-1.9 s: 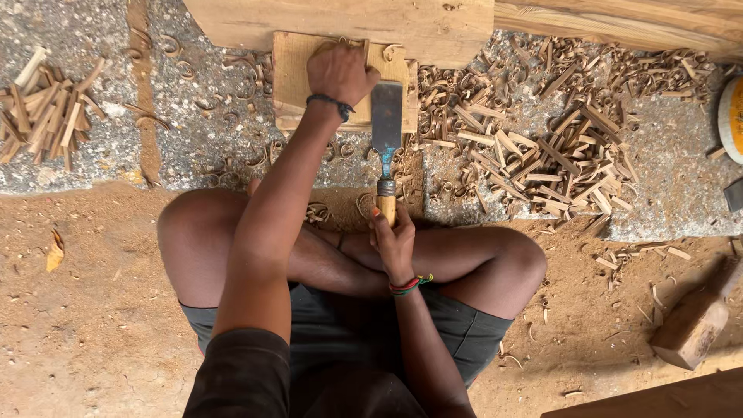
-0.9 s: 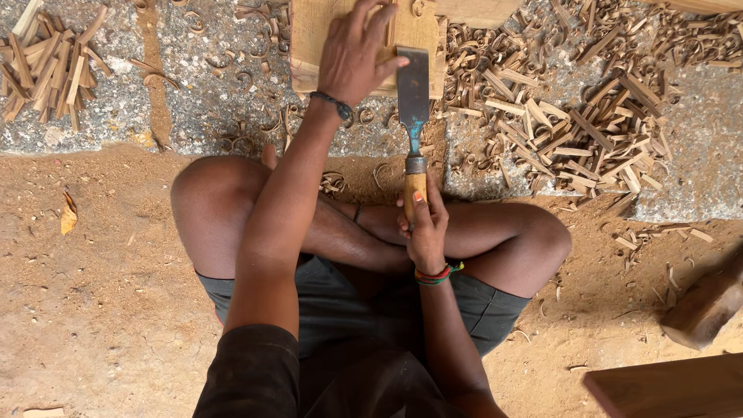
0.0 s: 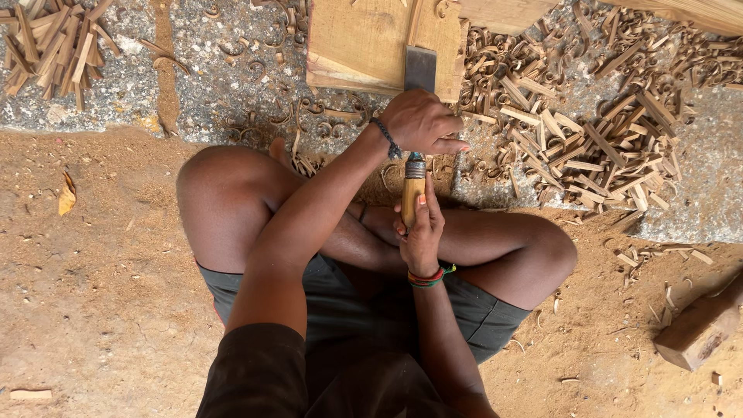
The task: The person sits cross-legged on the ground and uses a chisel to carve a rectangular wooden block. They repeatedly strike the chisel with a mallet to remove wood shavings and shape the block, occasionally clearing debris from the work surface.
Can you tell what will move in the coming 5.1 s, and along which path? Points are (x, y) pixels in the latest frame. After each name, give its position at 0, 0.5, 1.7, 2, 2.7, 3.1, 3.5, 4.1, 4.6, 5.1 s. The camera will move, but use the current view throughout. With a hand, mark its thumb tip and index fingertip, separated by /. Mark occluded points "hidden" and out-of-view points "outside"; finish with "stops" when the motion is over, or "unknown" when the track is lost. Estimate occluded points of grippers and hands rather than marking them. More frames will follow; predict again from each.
wide chisel with wooden handle: (417, 144) (417, 137) (420, 123) (429, 98) (478, 107) (466, 135) (461, 132) (458, 139) (442, 141) (441, 138)
thin wooden stick: (414, 21) (414, 21) (414, 21) (414, 21) (414, 21) (419, 13) (428, 8) outside (438, 16) (438, 16)
left hand: (465, 147)/(438, 135) (467, 141)/(440, 130) (470, 115)/(445, 107) (484, 88)/(458, 80) (462, 97)/(462, 88) (417, 62)/(417, 21) (426, 57)/(425, 31) (444, 49)/outside (492, 145)/(465, 134) (490, 136)/(457, 128)
right hand: (424, 194)/(426, 170) (424, 191)/(426, 168) (423, 177)/(428, 154) (429, 151)/(433, 130) (476, 164)/(468, 146) (469, 188)/(472, 165) (465, 185)/(467, 163) (463, 194)/(468, 170) (450, 193)/(455, 169) (449, 188)/(451, 167)

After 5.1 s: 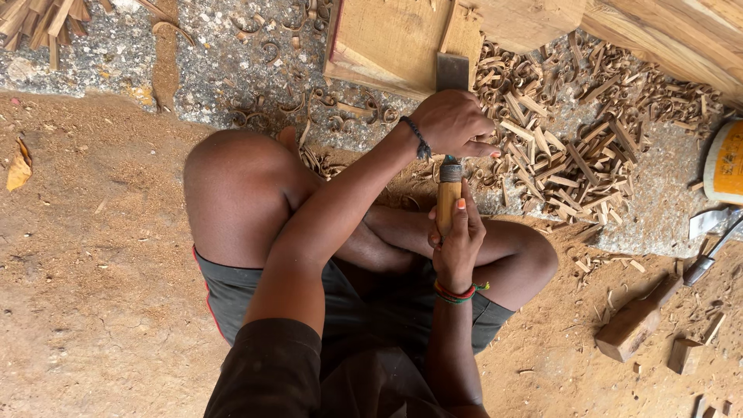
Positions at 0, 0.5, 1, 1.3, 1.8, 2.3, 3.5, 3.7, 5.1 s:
wide chisel with wooden handle: (452, 149) (441, 139) (442, 137) (442, 132) (445, 131) (455, 110) (459, 165) (462, 164) (448, 156)
left hand: (496, 152)/(463, 139) (491, 138)/(461, 135) (488, 138)/(456, 129) (488, 138)/(455, 123) (492, 138)/(459, 123) (501, 127)/(472, 109) (503, 176)/(488, 165) (505, 173)/(479, 164) (491, 160)/(466, 154)
right hand: (464, 200)/(460, 178) (445, 190)/(444, 169) (445, 187)/(444, 164) (445, 182)/(446, 161) (446, 177)/(446, 157) (452, 166)/(452, 144) (471, 216)/(471, 191) (474, 214)/(473, 190) (454, 203)/(458, 180)

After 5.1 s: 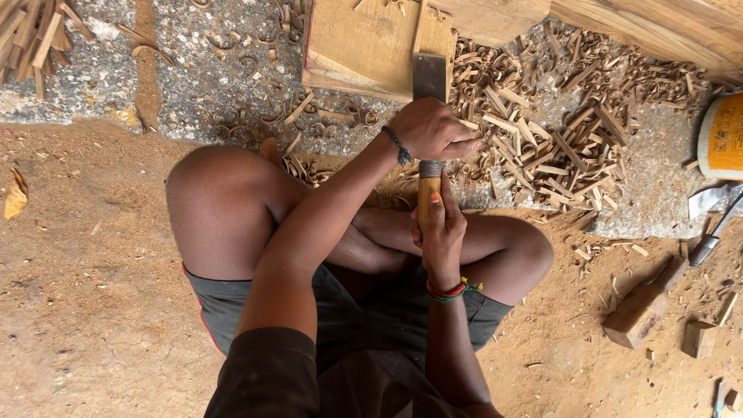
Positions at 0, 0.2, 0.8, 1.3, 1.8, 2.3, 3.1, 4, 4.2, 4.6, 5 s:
wide chisel with wooden handle: (431, 147) (430, 147) (430, 142) (428, 129) (431, 118) (448, 117) (438, 155) (439, 148) (439, 136) (438, 114) (440, 110)
left hand: (475, 149)/(452, 145) (474, 148)/(453, 144) (472, 141)/(449, 142) (469, 131)/(442, 133) (476, 117)/(443, 113) (490, 127)/(470, 115) (483, 160)/(456, 154) (483, 143)/(455, 140) (486, 132)/(459, 129) (491, 115)/(460, 110) (481, 115)/(474, 103)
right hand: (437, 194)/(442, 171) (437, 192)/(441, 171) (438, 189)/(442, 167) (435, 175)/(437, 154) (438, 161)/(436, 141) (463, 163)/(450, 144) (452, 204)/(450, 181) (454, 196)/(452, 174) (450, 183)/(446, 162) (444, 163)/(446, 142) (450, 160)/(447, 136)

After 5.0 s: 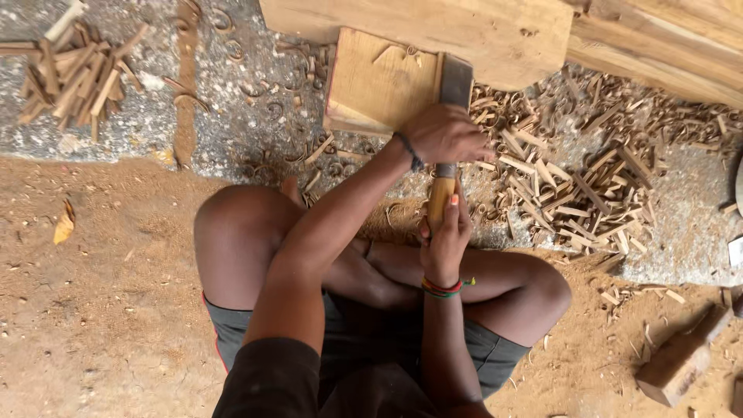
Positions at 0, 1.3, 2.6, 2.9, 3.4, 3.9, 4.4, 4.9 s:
wide chisel with wooden handle: (448, 147) (443, 184) (433, 190) (431, 188) (432, 189) (424, 183) stops
left hand: (488, 152)/(481, 141) (420, 109)/(423, 85) (474, 192)/(448, 186) (471, 189)/(446, 184) (471, 189)/(444, 185) (463, 179)/(436, 179) (464, 172)/(442, 171) (458, 172)/(434, 171)
right hand: (457, 195)/(454, 172) (446, 232)/(450, 211) (448, 240)/(447, 217) (446, 239)/(445, 216) (448, 238)/(446, 216) (444, 233)/(439, 211) (441, 225)/(438, 205) (436, 224)/(433, 202)

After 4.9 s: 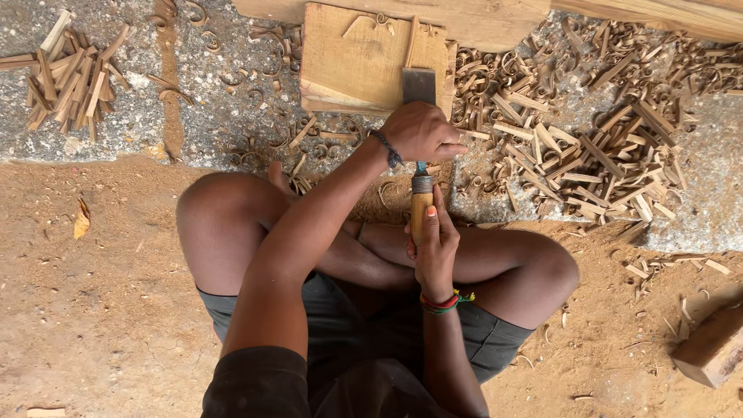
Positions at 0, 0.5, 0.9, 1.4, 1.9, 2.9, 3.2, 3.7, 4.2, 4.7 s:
wide chisel with wooden handle: (421, 159) (424, 134) (428, 121) (478, 125) (497, 148) (470, 143) (468, 149) (440, 155) (422, 162) (420, 157)
thin wooden stick: (411, 42) (411, 42) (411, 42) (411, 42) (430, 55) (418, 35) (404, 46) stops
left hand: (462, 149)/(437, 149) (470, 124)/(437, 121) (474, 125)/(445, 116) (468, 160)/(478, 133) (427, 69)/(401, 46) (430, 72)/(406, 35) (407, 74)/(393, 51) (438, 94)/(424, 39) (470, 153)/(444, 152) (467, 143)/(447, 142)
right hand: (433, 207)/(433, 184) (432, 179)/(435, 156) (433, 166)/(437, 144) (478, 187)/(475, 158) (496, 201)/(500, 177) (470, 200)/(479, 174) (470, 201)/(478, 177) (450, 208)/(455, 183) (439, 212)/(439, 188) (431, 204)/(434, 181)

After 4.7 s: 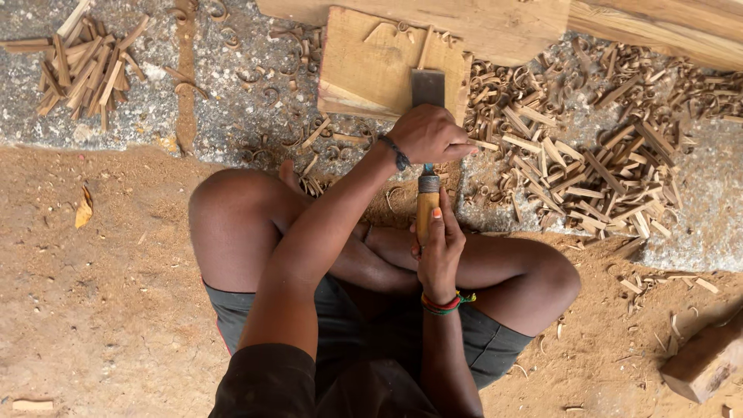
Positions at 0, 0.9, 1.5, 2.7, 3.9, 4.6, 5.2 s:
wide chisel with wooden handle: (428, 160) (430, 114) (461, 146) (430, 158) (432, 140) (433, 126) (473, 131)
left hand: (474, 148)/(454, 147) (483, 111)/(453, 105) (417, 80)/(413, 42) (490, 155)/(493, 123) (489, 133)/(460, 127) (489, 123)/(459, 117) (479, 133)/(474, 123)
right hand: (439, 207)/(441, 184) (437, 165)/(437, 143) (457, 199)/(471, 173) (440, 211)/(446, 185) (438, 190)/(443, 166) (431, 171)/(439, 148) (470, 182)/(470, 158)

